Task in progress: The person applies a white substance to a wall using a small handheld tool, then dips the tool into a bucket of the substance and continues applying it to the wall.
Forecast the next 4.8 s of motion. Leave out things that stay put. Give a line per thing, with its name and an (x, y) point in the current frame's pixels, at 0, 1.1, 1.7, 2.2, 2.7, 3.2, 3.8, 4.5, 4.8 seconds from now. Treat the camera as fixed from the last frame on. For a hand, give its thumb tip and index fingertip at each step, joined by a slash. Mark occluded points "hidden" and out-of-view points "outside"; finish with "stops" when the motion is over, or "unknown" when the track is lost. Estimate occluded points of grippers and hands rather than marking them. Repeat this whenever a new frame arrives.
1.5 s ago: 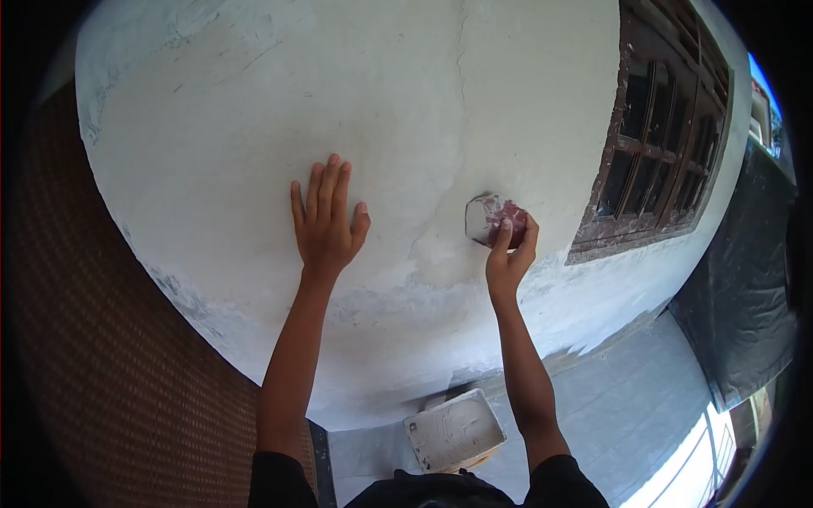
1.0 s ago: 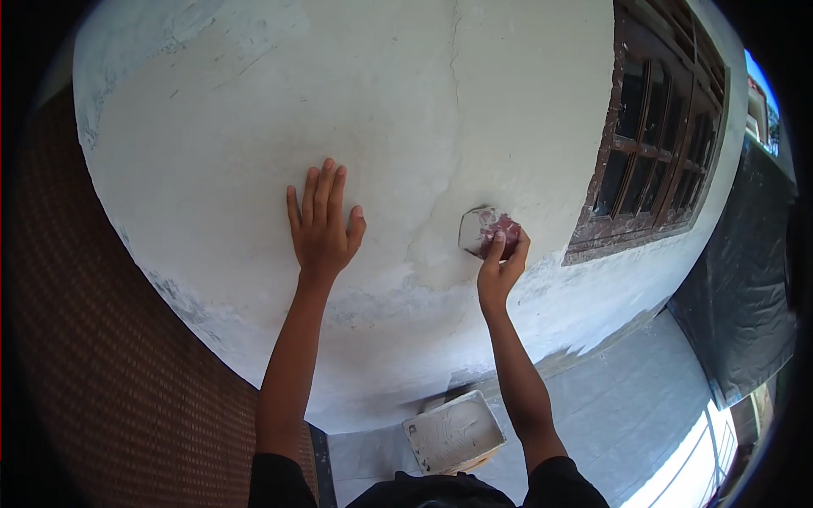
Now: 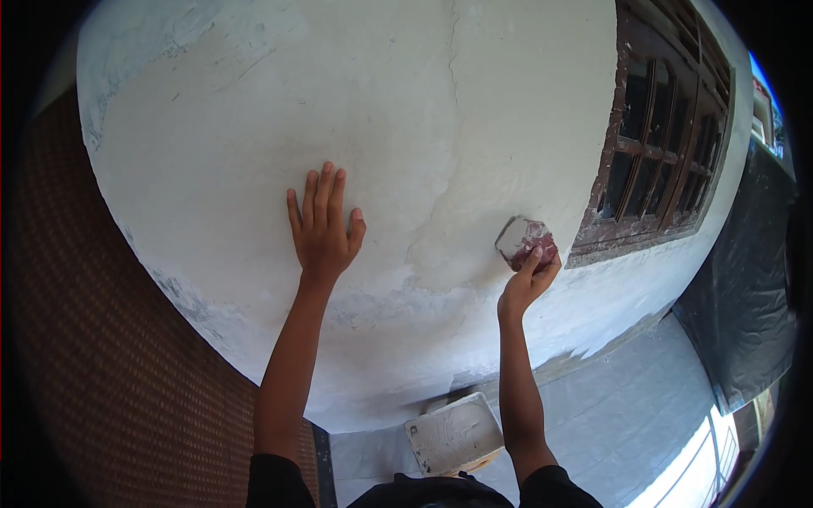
red plastic putty scraper: (526, 244) (454, 276) (487, 256) (424, 266) (443, 259) (446, 249) (500, 234) (459, 249) (538, 207)
right hand: (539, 248)/(546, 243) (465, 279)/(472, 269) (507, 257)/(515, 246) (433, 273)/(434, 258) (457, 256)/(464, 239) (461, 252)/(464, 235) (514, 235)/(520, 224) (470, 247)/(476, 235) (551, 208)/(556, 204)

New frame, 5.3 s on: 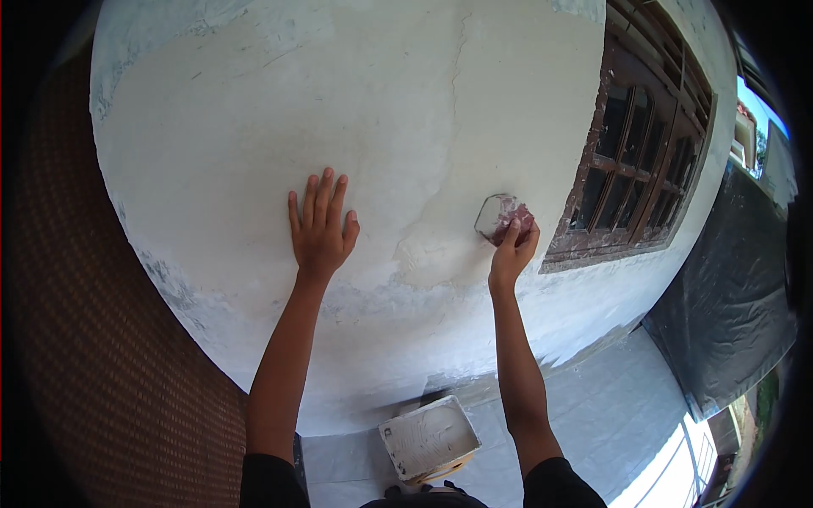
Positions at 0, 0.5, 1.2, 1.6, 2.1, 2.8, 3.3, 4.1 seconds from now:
red plastic putty scraper: (503, 220) (502, 232) (539, 239) (522, 223) (509, 289) (447, 408) (437, 421) (438, 461)
right hand: (514, 221)/(520, 215) (512, 234)/(518, 228) (545, 243)/(548, 240) (531, 223)/(536, 217) (522, 287)/(520, 279) (454, 402)/(452, 397) (445, 424)/(439, 418) (448, 460)/(436, 461)

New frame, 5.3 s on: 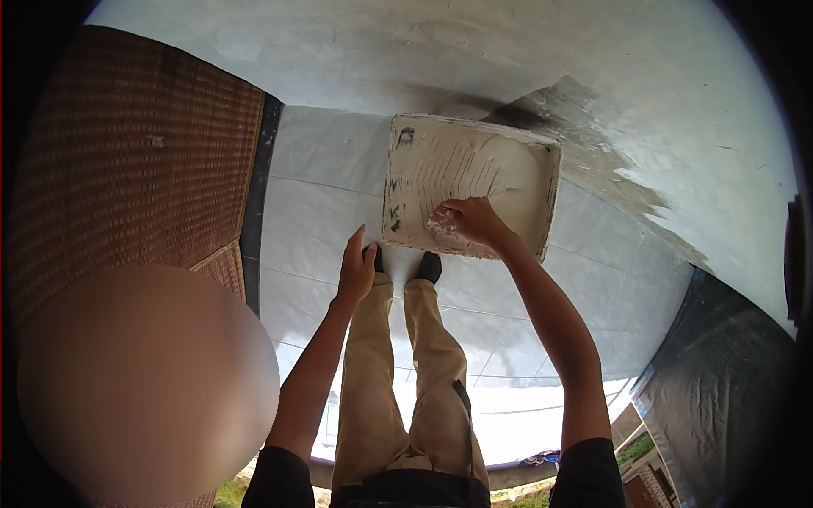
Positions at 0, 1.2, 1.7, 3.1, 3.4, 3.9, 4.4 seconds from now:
red plastic putty scraper: (443, 222) (584, 226) hidden hidden hidden hidden hidden
left hand: (372, 246)/(363, 225) (309, 143)/(299, 97) unknown
right hand: (447, 214)/(439, 211) (613, 217)/(579, 191) unknown

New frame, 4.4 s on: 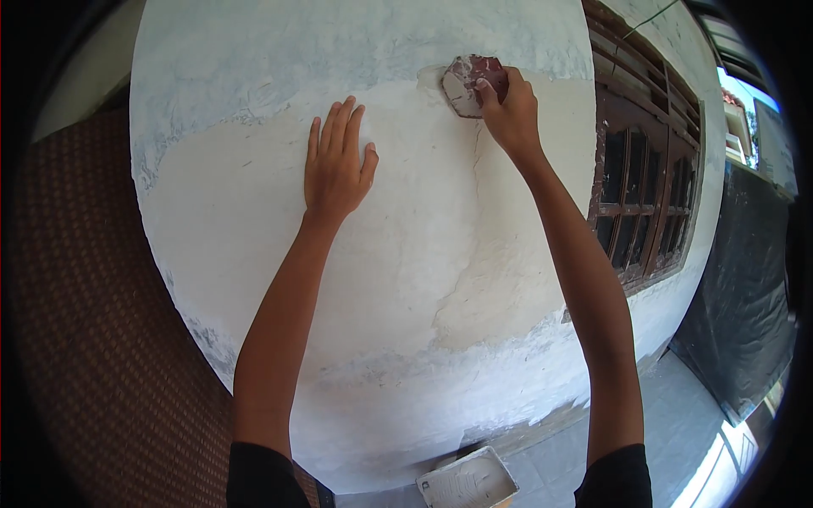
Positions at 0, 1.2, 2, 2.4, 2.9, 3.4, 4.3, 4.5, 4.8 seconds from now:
red plastic putty scraper: (473, 85) (478, 85) (449, 75) (456, 80) (500, 66) (463, 73) (489, 66) (520, 65) (519, 59)
right hand: (477, 84)/(488, 73) (492, 80)/(505, 73) (457, 67)/(469, 59) (477, 73)/(492, 68) (498, 61)/(509, 59) (485, 64)/(497, 56) (500, 58)/(506, 54) (522, 60)/(533, 64) (506, 55)/(515, 54)

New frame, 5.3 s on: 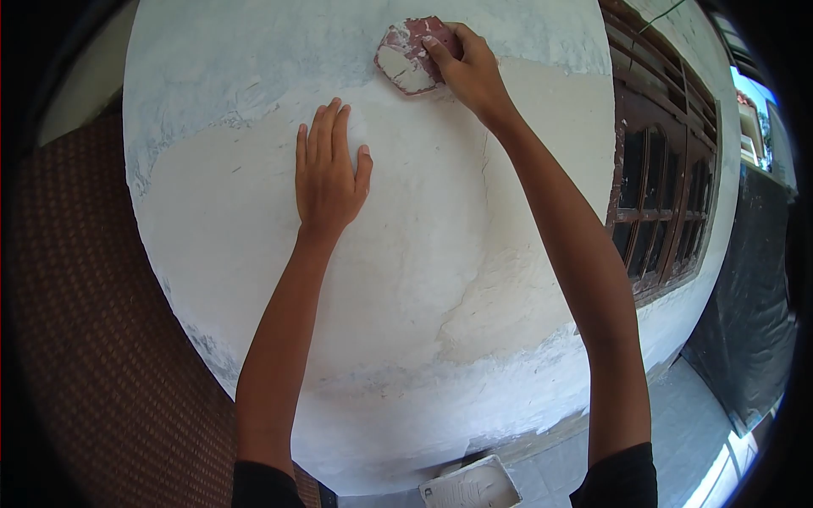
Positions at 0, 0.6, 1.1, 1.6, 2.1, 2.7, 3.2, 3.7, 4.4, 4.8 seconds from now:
red plastic putty scraper: (414, 56) (479, 29) (464, 58) (456, 54) (455, 56) (467, 53) (520, 52) (525, 55) (550, 62) (463, 55)
right hand: (425, 40)/(432, 32) (496, 17)/(502, 17) (477, 42)/(490, 36) (470, 40)/(478, 36) (469, 43)/(481, 38) (483, 38)/(490, 39) (534, 41)/(544, 46) (538, 44)/(545, 45) (561, 58)/(568, 61) (476, 40)/(482, 38)

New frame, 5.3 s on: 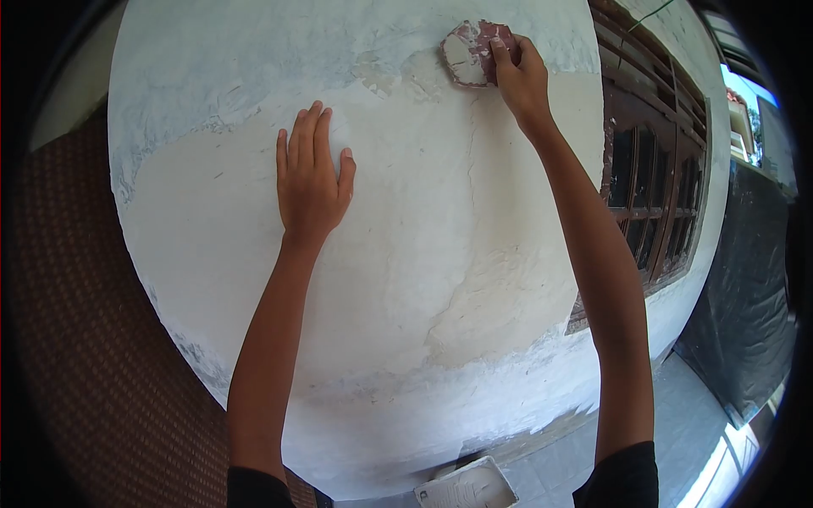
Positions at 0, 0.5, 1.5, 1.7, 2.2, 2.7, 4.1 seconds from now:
red plastic putty scraper: (479, 53) (509, 59) (471, 42) (469, 50) (447, 64) (505, 53) (530, 71)
right hand: (503, 39)/(505, 41) (526, 51)/(536, 49) (480, 29)/(486, 32) (486, 35)/(495, 36) (464, 46)/(472, 41) (517, 48)/(522, 50) (544, 63)/(550, 68)

